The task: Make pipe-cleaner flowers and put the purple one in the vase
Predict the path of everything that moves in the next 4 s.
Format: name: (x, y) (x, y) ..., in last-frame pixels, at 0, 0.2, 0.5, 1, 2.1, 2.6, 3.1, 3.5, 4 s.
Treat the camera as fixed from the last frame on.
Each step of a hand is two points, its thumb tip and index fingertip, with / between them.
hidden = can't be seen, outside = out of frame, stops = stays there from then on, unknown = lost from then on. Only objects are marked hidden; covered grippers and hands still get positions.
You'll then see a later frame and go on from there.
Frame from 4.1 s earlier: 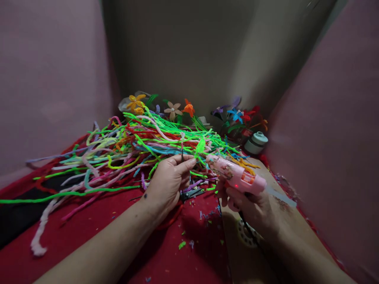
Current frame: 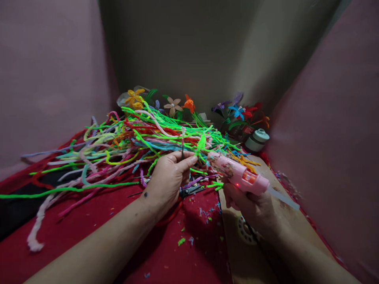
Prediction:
thin wire stem with pink tip: (182, 147) (182, 147) (181, 146) (183, 145) (202, 160) (203, 153) (212, 165) (215, 169) (217, 169)
green pipe-cleaner petal: (201, 143) (200, 144) (200, 142) (202, 142) (229, 160) (238, 150) (240, 155) (240, 157) (241, 158)
left hand: (200, 158)/(195, 158) (202, 157)/(195, 158) (201, 156)/(194, 157) (203, 158)/(194, 156) (220, 176)/(212, 175) (207, 158)/(211, 167) (216, 169)/(217, 173) (217, 174)/(219, 177) (219, 176)/(222, 182)

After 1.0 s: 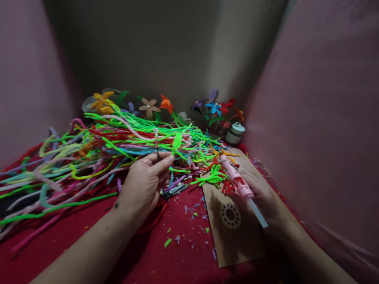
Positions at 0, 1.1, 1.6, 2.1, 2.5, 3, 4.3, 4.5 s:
thin wire stem with pink tip: (158, 148) (179, 161) (179, 154) (189, 164) (193, 167) (194, 167) stops
green pipe-cleaner petal: (177, 143) (203, 157) (210, 147) (212, 151) (213, 152) (213, 153) stops
left hand: (179, 158)/(171, 158) (197, 173)/(190, 173) (183, 158)/(189, 166) (193, 167)/(195, 170) (194, 172)/(198, 174) (196, 173)/(200, 178) (200, 179)/(193, 194) (201, 177)/(195, 192)

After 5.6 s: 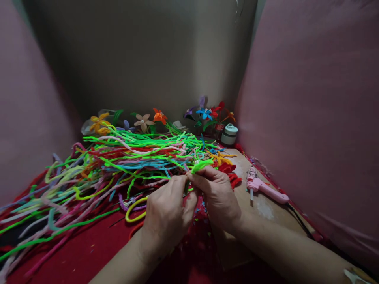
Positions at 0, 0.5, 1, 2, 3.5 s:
pink hot glue gun: (260, 185) (260, 185) (260, 185) (260, 185) (269, 160)
thin wire stem with pink tip: (188, 172) (169, 187) (170, 181) (189, 195) (180, 192)
green pipe-cleaner petal: (201, 166) (172, 151) (172, 151) (188, 162) (178, 157)
green pipe-cleaner petal: hidden (209, 182) (210, 178) (209, 175) (199, 164)
left hand: (190, 189)/(191, 186) (178, 172)/(176, 183) (177, 169)/(173, 177) (194, 181)/(193, 184) (186, 175)/(186, 182)
right hand: (189, 177)/(192, 182) (203, 165)/(199, 158) (217, 180)/(216, 182) (219, 168)/(216, 169) (263, 167)/(258, 159)

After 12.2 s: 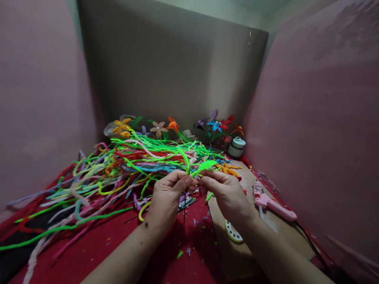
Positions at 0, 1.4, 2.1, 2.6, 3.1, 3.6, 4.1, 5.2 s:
thin wire stem with pink tip: (185, 196) (193, 201) (198, 203) (197, 202) (199, 202) (191, 201) stops
green pipe-cleaner petal: (185, 159) (196, 167) (194, 172) (196, 170) (195, 173) (194, 167) (191, 166) (195, 171)
left hand: (192, 176)/(194, 184) (202, 183)/(198, 195) (204, 191)/(200, 201) (205, 191)/(205, 191) (204, 191)/(205, 194) (199, 184)/(198, 192) (199, 182)/(196, 191) (201, 186)/(200, 196)
right hand: (201, 179)/(198, 179) (200, 179)/(202, 187) (202, 186)/(203, 186) (204, 185)/(203, 183) (203, 187)/(205, 187) (201, 182)/(200, 178) (204, 178)/(205, 183) (202, 181)/(201, 180)

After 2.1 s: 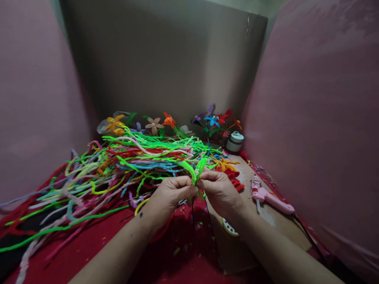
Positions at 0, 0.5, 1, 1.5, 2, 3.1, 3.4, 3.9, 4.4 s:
thin wire stem with pink tip: (193, 200) (192, 200) (194, 200) (186, 199) (185, 198) (186, 199) (192, 192) (195, 192) (182, 195)
green pipe-cleaner petal: (189, 169) (191, 167) (190, 169) (190, 164) (185, 163) (190, 168) (197, 175) (197, 177) (179, 159)
green pipe-cleaner petal: (201, 166) (203, 165) (205, 167) (201, 163) (198, 160) (203, 165) (207, 168) (205, 171) (192, 157)
left hand: (199, 189)/(196, 198) (200, 188)/(201, 188) (199, 189)/(200, 191) (195, 181)/(193, 189) (194, 179)/(191, 189) (197, 183)/(196, 193) (198, 187)/(199, 196) (200, 189)/(203, 194) (191, 176)/(187, 181)
right hand: (197, 183)/(198, 183) (198, 182)/(198, 180) (198, 184)/(200, 184) (196, 179)/(195, 175) (200, 175)/(201, 180) (197, 178)/(196, 177) (211, 169)/(211, 168) (209, 168)/(209, 175) (226, 159)/(228, 165)

